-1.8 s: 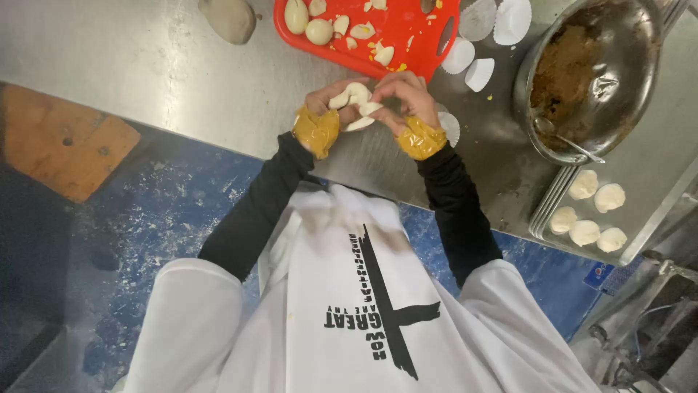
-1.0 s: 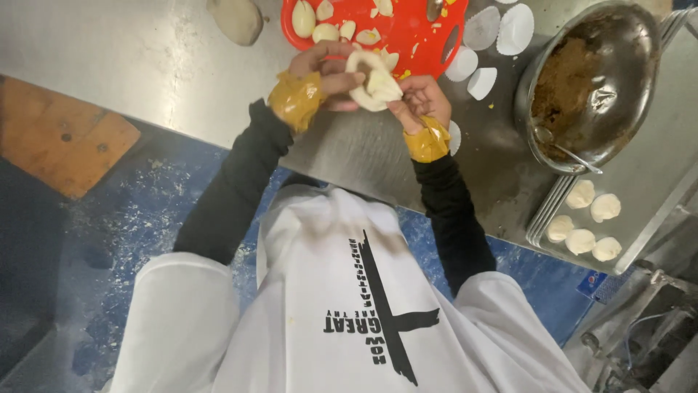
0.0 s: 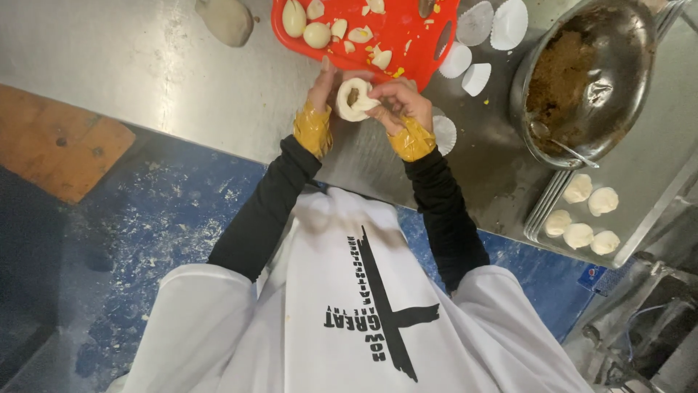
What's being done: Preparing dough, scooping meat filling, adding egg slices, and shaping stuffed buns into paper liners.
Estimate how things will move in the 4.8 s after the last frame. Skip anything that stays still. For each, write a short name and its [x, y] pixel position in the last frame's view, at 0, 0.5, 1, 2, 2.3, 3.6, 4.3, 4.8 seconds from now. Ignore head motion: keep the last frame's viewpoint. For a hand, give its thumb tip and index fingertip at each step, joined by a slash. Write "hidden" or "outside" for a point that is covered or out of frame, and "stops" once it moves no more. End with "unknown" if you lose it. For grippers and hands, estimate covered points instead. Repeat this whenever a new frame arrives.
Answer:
stuffed white dough bun: [356, 99] [377, 114] [397, 153] [401, 174] [386, 169] [421, 148] [478, 226] [540, 218]
white paper liner: [441, 134] [441, 134] [441, 134] [441, 134] [441, 134] [447, 154] [494, 234] [548, 224]
left hand: [323, 63]/[367, 75] [358, 57]/[397, 89] [384, 102]/[406, 140] [404, 125]/[411, 166] [375, 130]/[387, 159] [397, 113]/[420, 124] [470, 234]/[468, 200] [473, 211]/[458, 190]
right hand: [366, 109]/[373, 96] [391, 124]/[403, 113] [405, 161]/[415, 145] [402, 181]/[412, 171] [397, 177]/[396, 166] [401, 158]/[439, 133] [449, 231]/[473, 214] [533, 227]/[553, 233]

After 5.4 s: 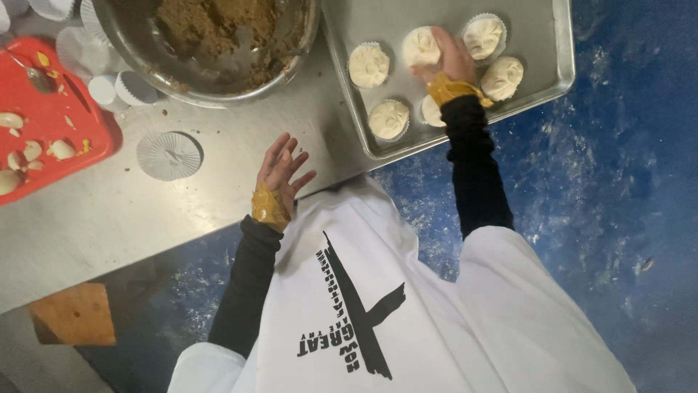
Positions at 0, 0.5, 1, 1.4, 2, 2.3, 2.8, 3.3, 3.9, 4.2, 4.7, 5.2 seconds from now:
stuffed white dough bun: [483, 37] [480, 11] outside stops
white dough piece for a bun: hidden hidden hidden [6, 218] outside outside outside outside outside outside outside [51, 206]
white paper liner: [486, 40] [480, 15] hidden hidden hidden hidden hidden hidden hidden hidden [411, 26] [411, 26]
metal filling spoon: [264, 39] [264, 39] [264, 39] [264, 39] [264, 39] [264, 39] [264, 39] [264, 39] [264, 39] [264, 39] [264, 39] [270, 24]
pleated bun in paper liner: [421, 47] [409, 23] stops
left hand: [285, 155]/[284, 135] [216, 183]/[220, 164] [54, 265]/[60, 256] [4, 210]/[4, 213] outside [15, 231]/[46, 202] [41, 223]/[79, 187] [24, 234]/[59, 198] [42, 223]/[64, 205] [22, 255]/[69, 211] [106, 207]/[129, 180] [140, 183]/[157, 163]
right hand: [413, 70]/[436, 28] [462, 33]/outside [340, 36]/outside [171, 149]/[158, 113] [34, 235]/[22, 215] outside outside [56, 287]/[5, 216] [94, 298]/[39, 243] [75, 241]/[61, 225] [94, 199]/[98, 185] [270, 24]/[273, 6]

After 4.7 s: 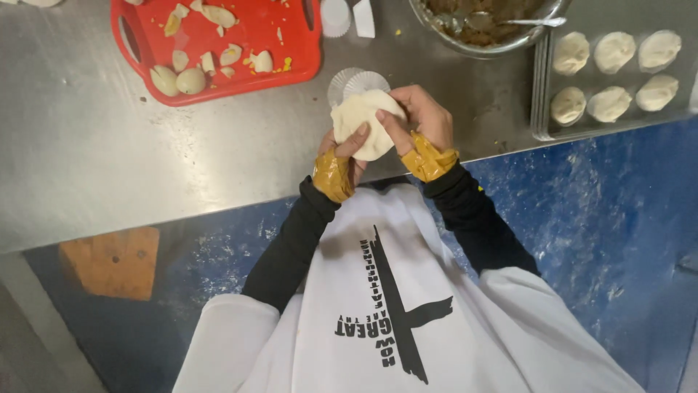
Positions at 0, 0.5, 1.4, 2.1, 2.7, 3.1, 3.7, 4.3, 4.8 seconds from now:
white dough piece for a bun: [366, 124] [381, 117] [450, 77] [453, 72] [452, 74] [451, 73] [458, 68] [459, 10] outside
metal filling spoon: [513, 22] [493, 16] outside outside outside outside outside outside outside
left hand: [361, 126]/[368, 109] [377, 115]/[379, 104] [455, 80]/[451, 70] [456, 83]/[453, 65] [455, 82]/[452, 65] [456, 81]/[453, 64] [462, 79]/[460, 58] outside outside
right hand: [381, 112]/[387, 100] [498, 17]/[510, 4] outside outside outside outside outside outside outside

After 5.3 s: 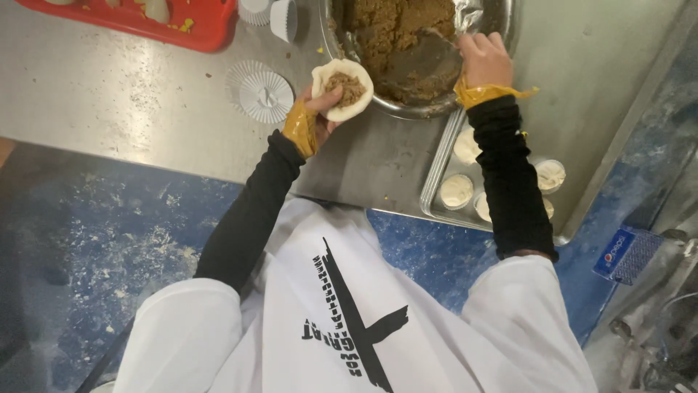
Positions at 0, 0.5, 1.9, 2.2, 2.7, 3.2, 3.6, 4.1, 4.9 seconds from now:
white dough piece for a bun: [342, 90] [340, 90] [360, 74] [353, 83] [317, 122] [197, 155] [112, 168] [98, 165] [93, 157]
metal filling spoon: [443, 39] [432, 44] [416, 65] [460, 18] [436, 64] stops
left hand: [335, 91]/[342, 78] [334, 90]/[340, 77] [355, 76]/[363, 62] [363, 90]/[360, 65] [325, 134]/[323, 92] [193, 150]/[202, 125] [103, 165]/[110, 142] [86, 163]/[98, 144] [73, 155]/[92, 137]
right hand: [466, 49]/[464, 46] [452, 43]/[451, 45] [444, 90]/[439, 81] [481, 46]/[474, 44] [348, 110]/[339, 90] [216, 138]/[209, 125] [179, 50]/[156, 26] [162, 57]/[130, 36] [168, 6]/outside

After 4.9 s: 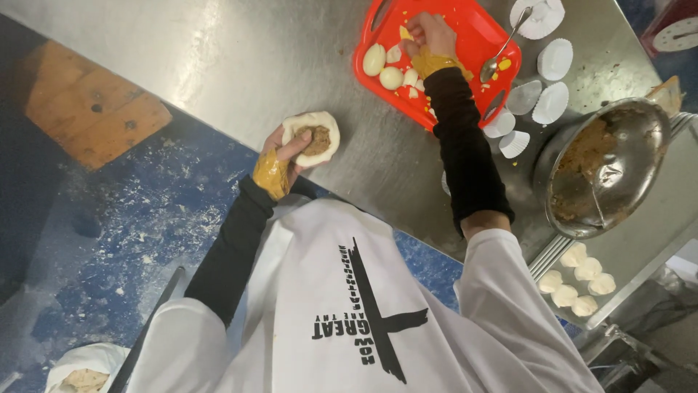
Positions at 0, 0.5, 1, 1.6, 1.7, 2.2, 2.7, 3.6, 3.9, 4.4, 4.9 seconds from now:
white dough piece for a bun: [311, 139] [336, 117] [362, 94] [364, 93] [360, 94] [357, 98] [365, 97] [369, 116] [371, 118] [368, 123] [359, 134]
boiled egg slice with yolk: [406, 35] [410, 48] [392, 58] [371, 88] [365, 89] [361, 93] [366, 92] [366, 109] [370, 112] stops
boiled egg white slice: hidden hidden hidden [418, 53] [418, 53] [421, 39] [372, 98] [373, 122] [376, 125] hidden hidden
left hand: [306, 132]/[314, 120] [332, 110]/[340, 98] [344, 67]/[362, 71] [357, 81]/[370, 69] [350, 84]/[362, 70] [347, 88]/[360, 73] [356, 85]/[370, 75] [373, 111]/[379, 99] [374, 117]/[380, 98] [370, 127]/[380, 108] [360, 133]/[376, 118]
right hand: [400, 44]/[410, 29] [407, 50]/[412, 38] [395, 60]/[405, 43] [447, 46]/[449, 32] [464, 46]/[467, 33] [421, 47]/[423, 40] [378, 110]/[376, 100] [387, 131]/[397, 117] [390, 131]/[398, 113] [382, 129]/[390, 118] [370, 140]/[379, 125]

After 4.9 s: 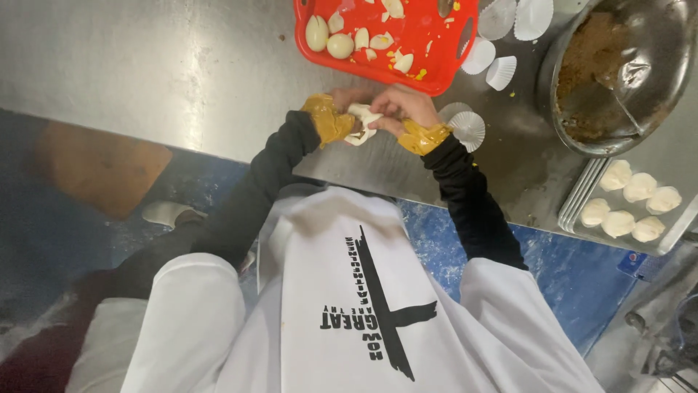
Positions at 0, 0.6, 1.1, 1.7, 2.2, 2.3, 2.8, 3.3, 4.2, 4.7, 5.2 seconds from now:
white dough piece for a bun: [361, 123] [365, 97] [364, 107] [360, 99] [356, 110] [359, 111] [377, 111] [428, 158] [474, 203] [460, 196] [449, 186]
left hand: [360, 123]/[373, 101] [374, 99]/[368, 68] [363, 115]/[369, 84] [359, 96]/[363, 72] [346, 78]/[371, 86] [353, 77]/[376, 84] [347, 78]/[381, 84] [415, 110]/[435, 146] [471, 171]/[478, 188] [471, 166]/[454, 189] [430, 169]/[426, 165]
right hand: [375, 126]/[377, 107] [382, 116]/[394, 105] [377, 116]/[387, 93] [370, 115]/[384, 103] [363, 124]/[374, 109] [365, 121]/[376, 102] [382, 130]/[397, 116] [432, 174]/[447, 161] [476, 212]/[491, 207] [462, 201]/[480, 190] [463, 192]/[459, 176]

